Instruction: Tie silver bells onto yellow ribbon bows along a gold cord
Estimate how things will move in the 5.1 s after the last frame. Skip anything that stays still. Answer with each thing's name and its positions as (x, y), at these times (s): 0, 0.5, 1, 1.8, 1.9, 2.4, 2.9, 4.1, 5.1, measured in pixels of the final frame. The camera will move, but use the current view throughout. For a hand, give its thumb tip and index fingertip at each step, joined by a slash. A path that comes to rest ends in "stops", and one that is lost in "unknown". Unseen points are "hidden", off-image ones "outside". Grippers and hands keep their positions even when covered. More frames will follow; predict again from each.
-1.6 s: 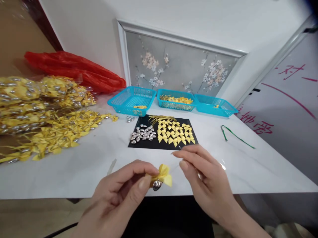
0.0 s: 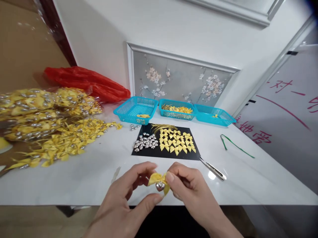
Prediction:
yellow ribbon bow with silver bell: (160, 182) (160, 176) (166, 173) (163, 172) stops
gold cord: hidden hidden hidden hidden hidden hidden hidden (179, 174) (172, 186)
needle with yellow thread: (190, 172) (216, 169) (245, 167) (194, 167) (194, 171) (194, 169) (194, 169) (180, 166) hidden
left hand: (153, 188)/(150, 170) (159, 175)/(163, 173) (162, 168)/(165, 169) (155, 123)/(153, 118) (154, 123)/(152, 119) (151, 126)/(148, 122) (152, 120)/(149, 116) (175, 175)/(172, 191) (178, 191)/(174, 196)
right hand: (164, 172)/(168, 191) (168, 194)/(156, 185) (267, 156)/(264, 144) (209, 160)/(199, 156) (210, 161)/(200, 159) (205, 164)/(195, 159) (204, 165)/(191, 162) (180, 165)/(173, 158) (178, 178)/(165, 170)

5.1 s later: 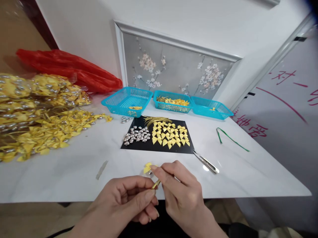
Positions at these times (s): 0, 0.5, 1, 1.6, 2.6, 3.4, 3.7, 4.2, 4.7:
yellow ribbon bow with silver bell: (148, 169) (148, 169) (148, 169) (148, 169) (148, 169) (148, 169) (153, 169) (161, 178) (161, 172)
gold cord: (156, 184) (155, 188) (156, 191) (156, 186) (158, 190) (169, 189) (171, 189) (163, 192) (165, 194)
needle with yellow thread: hidden hidden hidden hidden (159, 184) (164, 176) (166, 175) hidden hidden
left hand: (161, 191)/(158, 195) (166, 192)/(158, 202) (154, 198)/(149, 200) (156, 187)/(153, 174) (158, 186)/(153, 202) (147, 162)/(148, 165) (149, 163)/(148, 170) (157, 170)/(162, 176) (154, 179)/(159, 182)
right hand: (164, 176)/(149, 168) (162, 181)/(148, 173) (159, 191)/(149, 189) (165, 180)/(156, 190) (165, 178)/(156, 191) (173, 175)/(173, 188) (176, 176)/(174, 188) (173, 177)/(164, 181) (173, 177)/(164, 181)

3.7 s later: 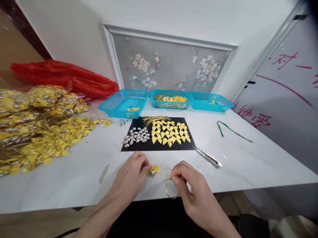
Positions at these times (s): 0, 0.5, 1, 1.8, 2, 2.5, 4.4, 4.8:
yellow ribbon bow with silver bell: (154, 170) (163, 178) (160, 174) (162, 174) (162, 175) (156, 179) (144, 188) (144, 183)
gold cord: (171, 188) (164, 192) (164, 194) (160, 193) (159, 194) (157, 193) (139, 195) (146, 203)
needle with yellow thread: (166, 175) hidden hidden hidden hidden hidden hidden (159, 181)
left hand: (150, 164)/(149, 171) (156, 171)/(161, 176) (153, 180)/(158, 183) (152, 178)/(154, 176) (151, 180)/(155, 177) (155, 177)/(156, 179) (150, 179)/(146, 179) (150, 182)/(145, 183)
right hand: (176, 176)/(175, 188) (173, 176)/(164, 182) (172, 177)/(163, 182) (167, 176)/(161, 173) (164, 179)/(159, 178) (163, 178)/(157, 182) (148, 192)/(131, 206) (168, 186)/(155, 186)

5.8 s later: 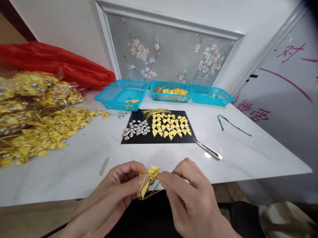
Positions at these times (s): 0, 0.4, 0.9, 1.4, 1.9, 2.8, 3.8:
yellow ribbon bow with silver bell: (150, 178) (151, 181) (151, 183) (152, 183) (154, 185) stops
gold cord: (149, 195) (148, 197) (146, 198) (149, 197) (146, 201) (149, 201) (147, 204)
needle with yellow thread: (158, 175) (158, 177) (159, 179) (159, 179) (159, 181) (157, 181) (159, 183)
left hand: (151, 178)/(147, 177) (152, 180)/(147, 175) (152, 182)/(147, 178) (151, 180)/(146, 179) (157, 185)/(150, 183) (156, 186)/(148, 183) (154, 188)/(149, 186)
right hand: (171, 179)/(156, 179) (170, 175)/(156, 179) (168, 175)/(158, 187) (169, 178)/(157, 185) (169, 180)/(155, 186) (171, 184)/(152, 183) (168, 181)/(151, 187)

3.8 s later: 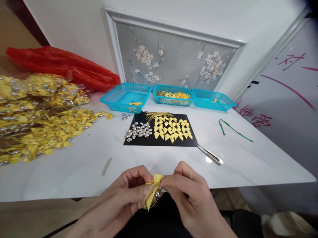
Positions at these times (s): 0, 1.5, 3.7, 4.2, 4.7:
yellow ribbon bow with silver bell: (156, 187) (156, 185) (142, 171) (150, 184) (154, 185)
gold cord: (149, 203) (149, 202) (146, 187) (146, 206) (149, 207)
needle with yellow thread: (161, 184) (162, 183) hidden (168, 233) (158, 206)
left hand: (156, 187)/(151, 186) (159, 183)/(152, 183) (142, 175)/(139, 176) (149, 185)/(150, 174) (151, 184)/(153, 180)

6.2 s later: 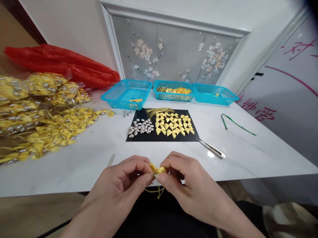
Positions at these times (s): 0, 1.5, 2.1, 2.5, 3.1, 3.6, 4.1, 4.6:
yellow ribbon bow with silver bell: (157, 171) (157, 170) (153, 166) (150, 166) stops
gold cord: (153, 190) (152, 189) (146, 186) (147, 183) (147, 179) stops
needle with yellow thread: (160, 194) (157, 195) (154, 187) (152, 186) (152, 170) stops
left hand: (156, 171)/(152, 185) (151, 170)/(155, 179) (149, 167)/(151, 171) (147, 169)/(147, 170) (147, 165)/(144, 166) (149, 165)/(146, 167) (149, 164)/(145, 168) (149, 166)/(143, 171)
right hand: (159, 174)/(164, 184) (159, 173)/(163, 182) (169, 175)/(152, 166) (160, 178)/(151, 191) (164, 177)/(151, 186) (164, 177)/(154, 190) (165, 174)/(151, 175) (164, 172)/(151, 175)

